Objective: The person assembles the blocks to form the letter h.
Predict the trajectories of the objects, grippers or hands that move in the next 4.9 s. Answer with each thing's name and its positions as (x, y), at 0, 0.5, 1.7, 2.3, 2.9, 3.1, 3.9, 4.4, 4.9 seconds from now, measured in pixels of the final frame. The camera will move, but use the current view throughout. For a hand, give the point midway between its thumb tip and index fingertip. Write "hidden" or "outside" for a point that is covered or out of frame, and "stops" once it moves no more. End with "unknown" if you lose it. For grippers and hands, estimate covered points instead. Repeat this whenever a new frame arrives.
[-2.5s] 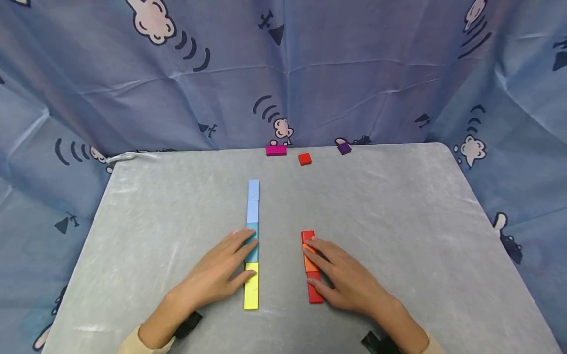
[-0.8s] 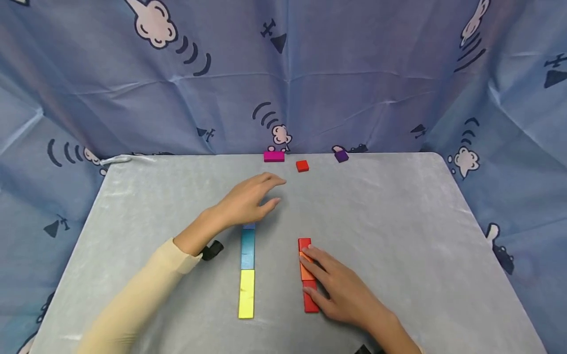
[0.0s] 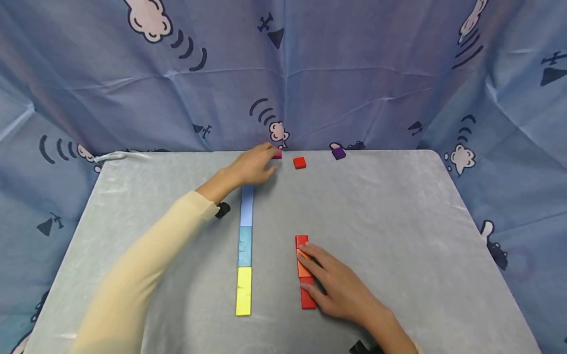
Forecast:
magenta rectangular block: (276, 155) (277, 155) (279, 158) (275, 162) (274, 188) (274, 201) (274, 222) stops
left hand: (288, 160) (289, 157) (287, 159) (286, 163) (286, 190) (287, 201) (287, 220) stops

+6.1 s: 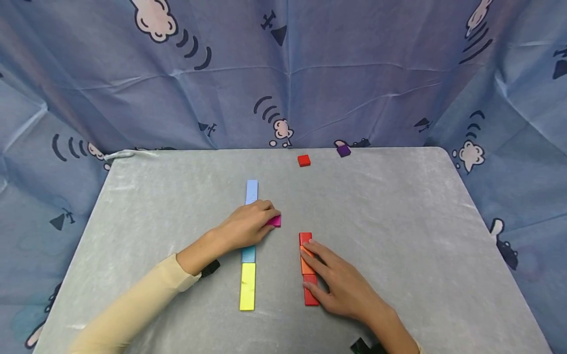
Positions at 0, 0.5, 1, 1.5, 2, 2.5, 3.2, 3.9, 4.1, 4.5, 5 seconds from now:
left hand: (287, 220) (286, 220) (287, 220) (292, 212) (302, 194) (313, 180) (319, 165) (319, 160) (317, 164) stops

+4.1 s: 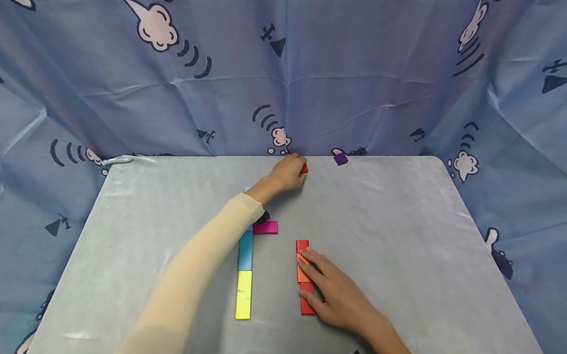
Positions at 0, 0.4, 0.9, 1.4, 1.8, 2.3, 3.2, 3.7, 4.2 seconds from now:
small red square block: (305, 169) (304, 171) (303, 171) (303, 174) (303, 175) (304, 178) (297, 201) (288, 218) (285, 225)
left hand: (315, 171) (312, 172) (311, 172) (312, 174) (313, 174) (314, 177) (309, 200) (303, 217) (301, 226)

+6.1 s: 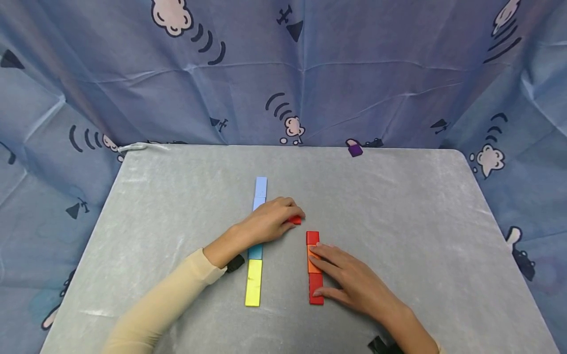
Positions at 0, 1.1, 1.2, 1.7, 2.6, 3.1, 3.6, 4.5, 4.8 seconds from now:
left hand: (310, 221) (309, 221) (309, 221) (309, 220) (310, 220) (311, 221) (309, 220) (314, 212) (325, 206)

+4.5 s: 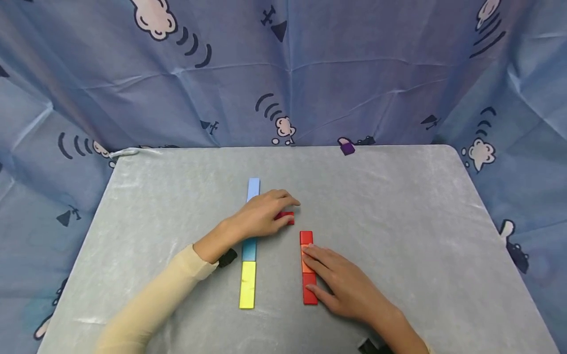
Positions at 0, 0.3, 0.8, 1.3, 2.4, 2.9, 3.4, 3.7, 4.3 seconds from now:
small purple block: (347, 148) (347, 148) (347, 148) (347, 148) (347, 148) hidden hidden hidden (338, 167)
left hand: (306, 212) (317, 205) (329, 196) (341, 186) (357, 160) (364, 154) (360, 158) (355, 160) (348, 169)

